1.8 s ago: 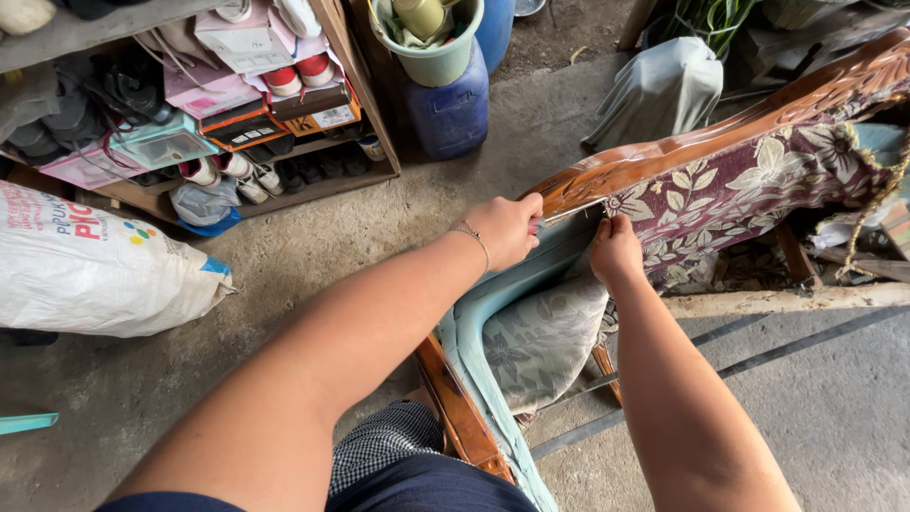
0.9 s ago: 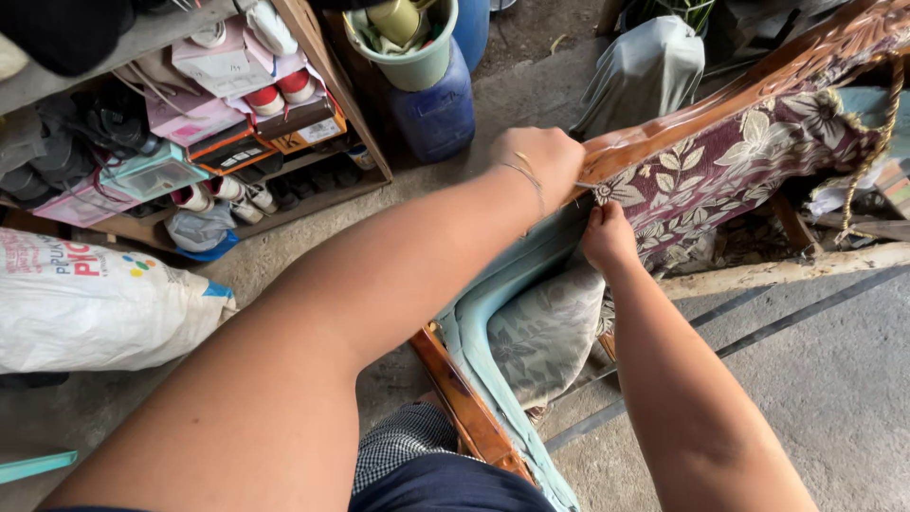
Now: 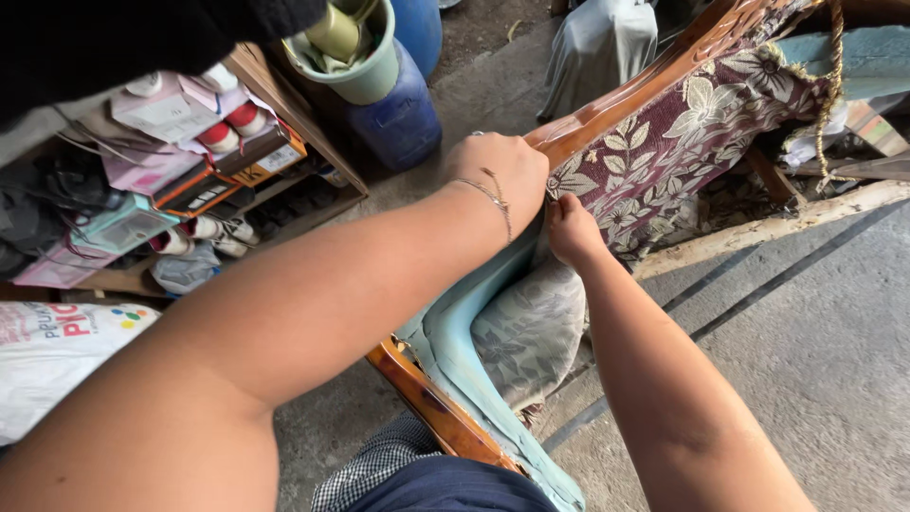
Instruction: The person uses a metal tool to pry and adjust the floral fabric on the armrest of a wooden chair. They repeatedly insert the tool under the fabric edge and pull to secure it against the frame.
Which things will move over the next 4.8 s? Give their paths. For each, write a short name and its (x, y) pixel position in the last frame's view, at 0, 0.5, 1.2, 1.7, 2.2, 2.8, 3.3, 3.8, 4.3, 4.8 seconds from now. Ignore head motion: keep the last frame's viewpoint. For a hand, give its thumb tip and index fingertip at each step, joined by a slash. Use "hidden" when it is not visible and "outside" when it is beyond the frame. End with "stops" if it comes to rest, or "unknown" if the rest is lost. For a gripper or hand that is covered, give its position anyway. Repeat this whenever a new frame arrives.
screwdriver with gray and red handle: hidden hidden (546, 163) (550, 158) (544, 183) (537, 209) (539, 197) (540, 184) (541, 170) (515, 242)
left hand: (515, 184)/(510, 184) (528, 181)/(522, 182) (543, 135)/(538, 110) (527, 127)/(518, 134) (543, 155)/(534, 155) (524, 255)/(515, 205) (565, 219)/(557, 212) (557, 177)/(555, 174) (505, 156)/(511, 143) (516, 271)/(513, 232)

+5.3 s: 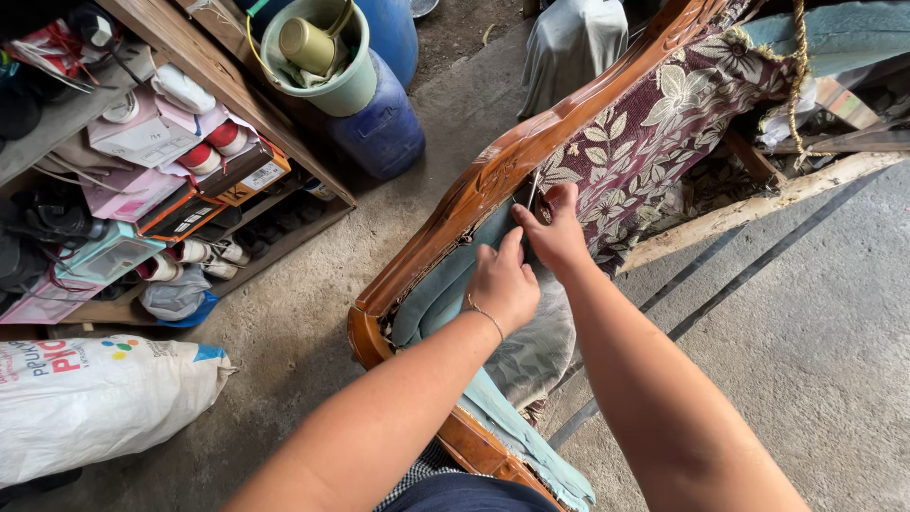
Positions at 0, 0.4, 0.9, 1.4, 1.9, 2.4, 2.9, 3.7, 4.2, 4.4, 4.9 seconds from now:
screwdriver with gray and red handle: (526, 228) (521, 239) (522, 236) (515, 238) (495, 234) (543, 221) (495, 191) (534, 264) (478, 199) (458, 213) (518, 232)
left hand: (525, 271)/(516, 229) (524, 267)/(513, 236) (521, 264)/(513, 234) (527, 251)/(520, 223) (513, 206)/(523, 199) (559, 241)/(545, 212) (522, 172)/(516, 192) (547, 219)/(557, 219) (499, 184)/(513, 184) (493, 201)/(512, 190) (521, 244)/(514, 220)
right hand: (518, 208)/(547, 200) (517, 211)/(530, 213) (516, 210)/(528, 214) (520, 204)/(525, 215) (529, 183)/(517, 206) (537, 199)/(541, 220) (537, 183)/(520, 225) (536, 190)/(522, 212) (514, 176)/(507, 228) (515, 180)/(511, 233) (519, 199)/(516, 215)

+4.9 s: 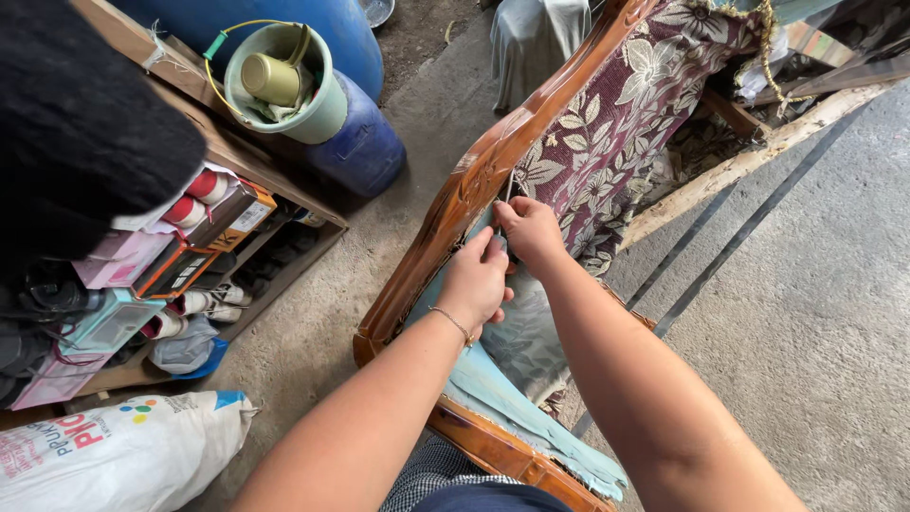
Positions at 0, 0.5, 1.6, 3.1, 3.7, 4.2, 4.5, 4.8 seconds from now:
screwdriver with gray and red handle: (500, 236) (493, 260) (487, 170) (453, 191) (487, 130) (507, 133) (516, 134) (526, 135)
maroon floral fabric: (621, 121) (621, 121) (621, 121) (638, 115) (636, 110) (633, 109) (627, 114) (635, 105)
left hand: (504, 250)/(495, 226) (514, 222)/(516, 217) (509, 167)/(511, 160) (530, 160)/(520, 156) (502, 93)/(476, 85) outside/(540, 43) (501, 7)/(504, 55) (514, 16)/(508, 68)
right hand: (498, 203)/(498, 219) (503, 192)/(497, 211) (518, 172)/(507, 208) (539, 197)/(543, 199) (535, 189)/(539, 200) (538, 190)/(547, 207) (556, 195)/(558, 207) (557, 193)/(559, 208)

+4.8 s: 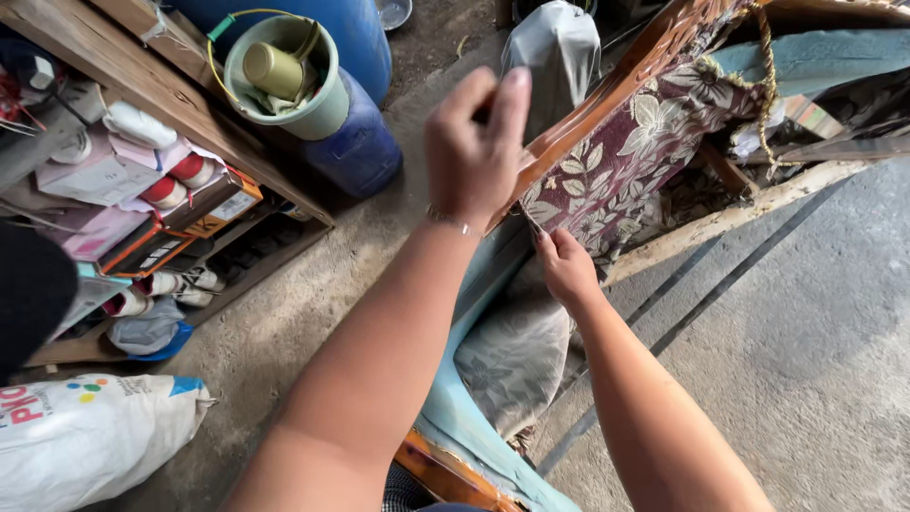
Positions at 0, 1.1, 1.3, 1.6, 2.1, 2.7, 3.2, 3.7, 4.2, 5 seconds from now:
screwdriver with gray and red handle: (516, 196) (474, 317) (464, 318) (450, 314) (450, 301) (469, 354) (514, 304) (525, 264) (529, 263) (526, 229)
maroon floral fabric: (628, 161) (630, 175) (625, 173) (623, 176) (623, 170) (628, 170) (660, 173) (652, 162) (654, 167) (660, 161)
left hand: (519, 80)/(507, 126) (471, 365)/(470, 334) (466, 350)/(454, 321) (447, 345)/(424, 316) (434, 331)/(423, 326) (468, 389)/(457, 360) (518, 328)/(500, 305) (536, 299)/(524, 275) (546, 300)/(528, 283) (510, 263)/(506, 258)
right hand: (542, 237)/(542, 251) (544, 241)/(548, 238) (546, 243)/(550, 235) (546, 249)/(551, 239) (559, 247)/(558, 229) (546, 233)/(543, 219) (539, 226)/(548, 215) (528, 211)/(532, 213) (524, 203)/(530, 214) (534, 215)/(535, 219)

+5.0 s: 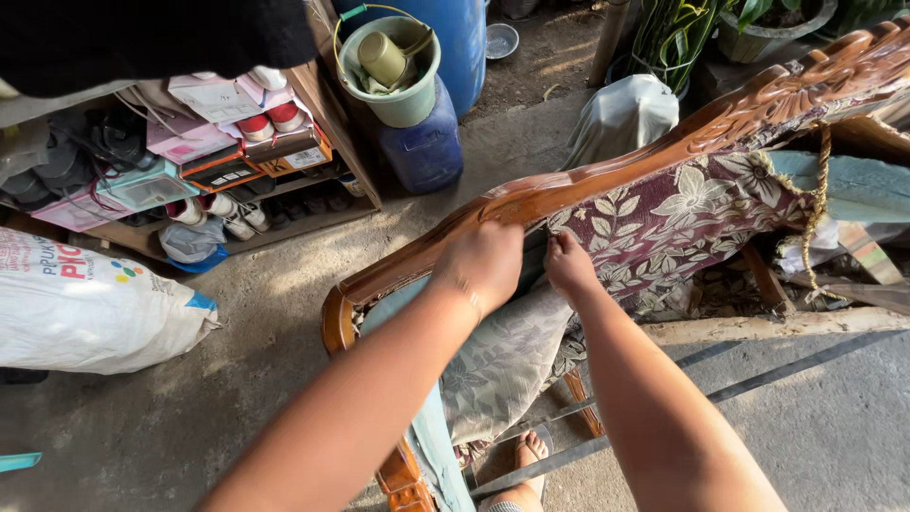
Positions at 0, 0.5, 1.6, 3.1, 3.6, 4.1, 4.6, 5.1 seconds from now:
screwdriver with gray and red handle: (532, 230) (529, 252) hidden hidden (532, 214) (560, 213) (560, 170) (557, 161)
left hand: (510, 254)/(508, 250) (518, 284)/(516, 263) (560, 244)/(558, 247) (533, 241)/(527, 243) (522, 214)/(505, 203) (597, 108)/(572, 129) (585, 65)/(567, 117) (602, 58)/(577, 103)

